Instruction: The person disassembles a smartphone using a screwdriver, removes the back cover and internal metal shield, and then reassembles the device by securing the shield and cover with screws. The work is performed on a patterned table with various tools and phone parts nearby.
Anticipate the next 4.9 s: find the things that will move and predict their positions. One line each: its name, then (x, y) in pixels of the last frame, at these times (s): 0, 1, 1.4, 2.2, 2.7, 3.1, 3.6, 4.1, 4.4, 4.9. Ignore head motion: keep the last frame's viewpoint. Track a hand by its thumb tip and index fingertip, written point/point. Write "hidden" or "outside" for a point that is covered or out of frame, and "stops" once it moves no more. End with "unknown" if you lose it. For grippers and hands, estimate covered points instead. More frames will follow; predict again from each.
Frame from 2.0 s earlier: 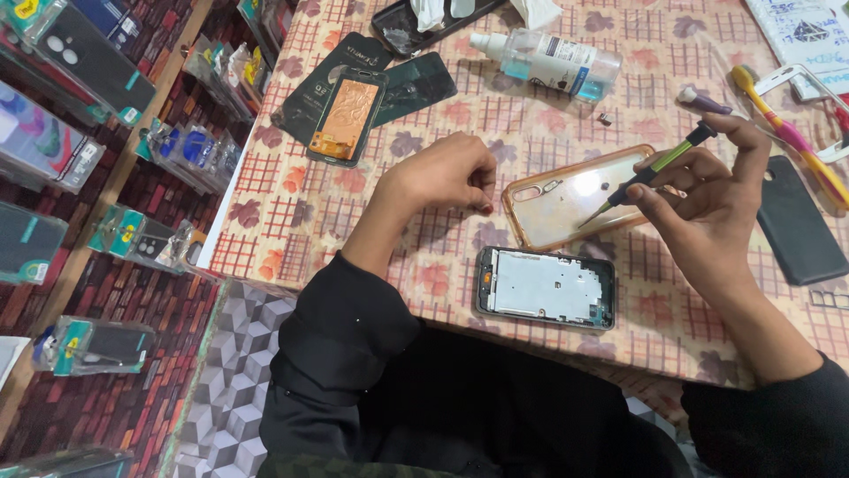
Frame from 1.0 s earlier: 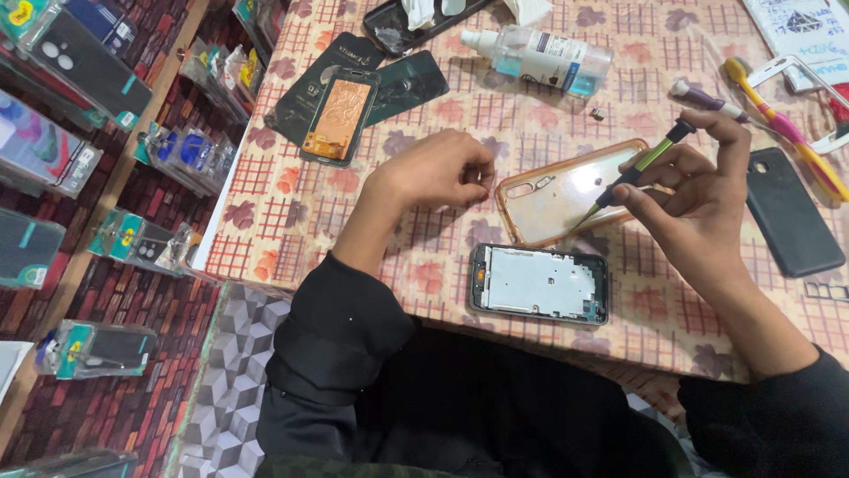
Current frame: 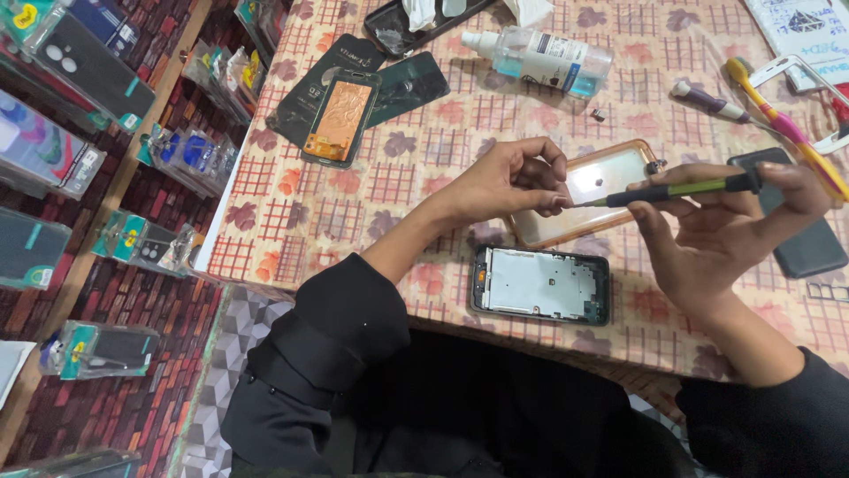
green and black precision screwdriver: (666, 193) (671, 187) (667, 187) (657, 189) (643, 196) (625, 216) (622, 225) (613, 241) (607, 237) (601, 239)
left hand: (559, 198)/(559, 179) (559, 207)/(554, 184) (557, 207)/(554, 187) (564, 206)/(566, 186) (539, 240)/(537, 222) (545, 259)/(546, 241) (545, 278)/(552, 263) stops
right hand: (643, 198)/(741, 179) (643, 194)/(739, 176) (639, 195)/(738, 171) (631, 202)/(719, 167) (632, 212)/(708, 159) (609, 238)/(661, 175) (607, 251)/(653, 191) (621, 258)/(638, 217) (616, 257)/(637, 210) (598, 266)/(627, 214)

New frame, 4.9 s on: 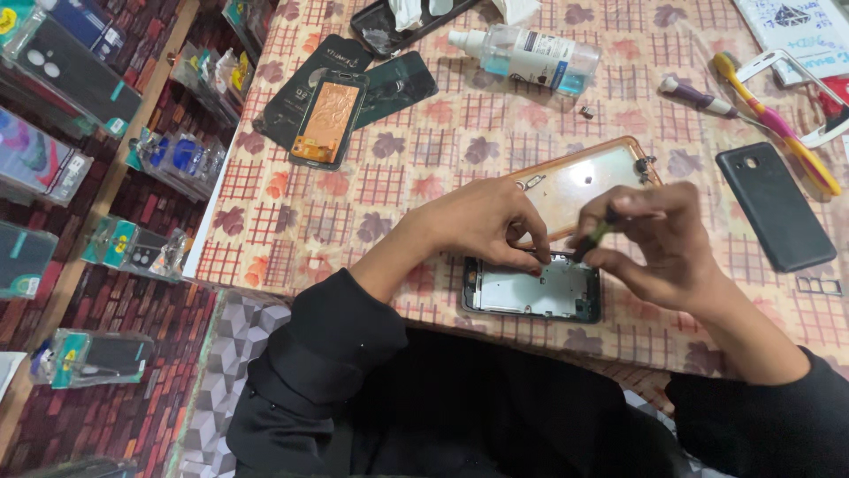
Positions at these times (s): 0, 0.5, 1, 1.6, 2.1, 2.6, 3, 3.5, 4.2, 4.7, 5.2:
green and black precision screwdriver: (593, 236) (597, 230) (598, 232) (603, 239) (605, 245) (599, 236) (607, 243) (601, 263) (590, 236) (584, 263) (591, 232)
left hand: (535, 278)/(540, 260) (536, 276)/(540, 260) (535, 275)/(539, 262) (539, 277)/(544, 261) (537, 278)/(542, 262) (536, 276)/(541, 260) (538, 277)/(543, 261) (534, 289)/(541, 260) (532, 294)/(541, 258) stops
right hand: (591, 263)/(618, 211) (605, 255)/(633, 205) (613, 264)/(628, 211) (593, 272)/(642, 207) (579, 277)/(641, 203) (590, 273)/(631, 204) (584, 272)/(655, 202) (578, 291)/(613, 239) (599, 262)/(625, 201) (594, 289)/(614, 255) (596, 255)/(624, 202)

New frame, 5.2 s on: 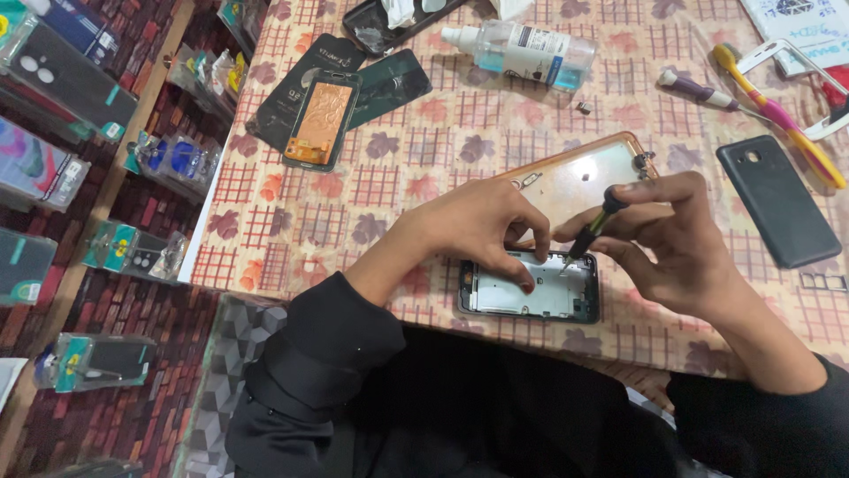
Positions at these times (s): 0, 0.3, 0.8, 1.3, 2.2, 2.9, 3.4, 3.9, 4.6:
green and black precision screwdriver: (590, 230) (599, 233) (608, 215) (614, 217) (590, 235) (621, 212) (595, 253) (670, 163) (598, 141)
left hand: (526, 293)/(536, 259) (529, 294)/(538, 259) (531, 294)/(540, 258) (531, 293)/(541, 258) (534, 292)/(545, 258) (536, 290)/(547, 258) (533, 292)/(545, 259) (539, 192)/(532, 184) (532, 188)/(537, 181)
right hand: (596, 253)/(624, 199) (594, 259)/(638, 206) (599, 235)/(643, 172) (606, 233)/(660, 176) (590, 244)/(614, 176) (613, 221)/(673, 161) (595, 279)/(623, 206) (650, 168)/(728, 128) (585, 169)/(635, 104)

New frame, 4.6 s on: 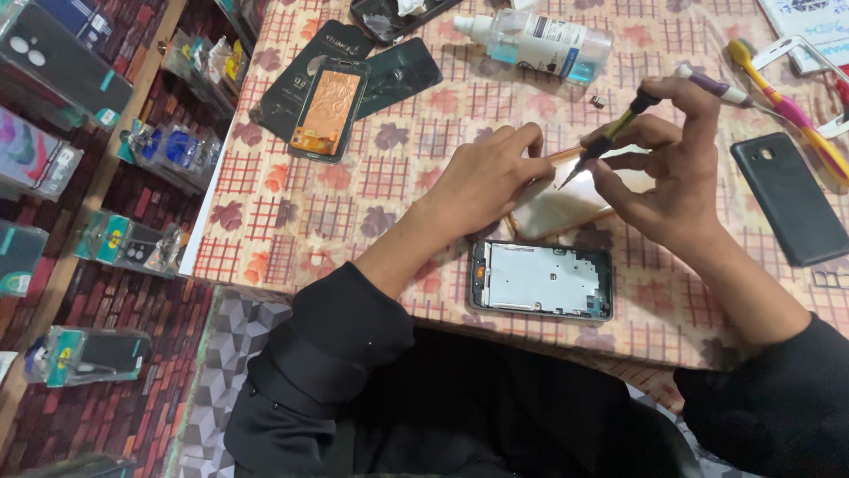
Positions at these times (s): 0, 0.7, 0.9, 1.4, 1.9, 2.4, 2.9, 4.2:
green and black precision screwdriver: (608, 137) (610, 141) (608, 140) (617, 135) (614, 146) (618, 142) (620, 140) (626, 133)
left hand: (537, 183)/(543, 177) (534, 185)/(547, 183) (533, 185)/(549, 182) (533, 187)/(551, 181) (529, 186)/(565, 185) stops
right hand: (593, 165)/(647, 99) (598, 164)/(653, 104) (596, 166)/(656, 103) (601, 161)/(663, 102) (605, 169)/(659, 104) (603, 162)/(665, 103) (605, 163)/(665, 104) (614, 155)/(679, 84)

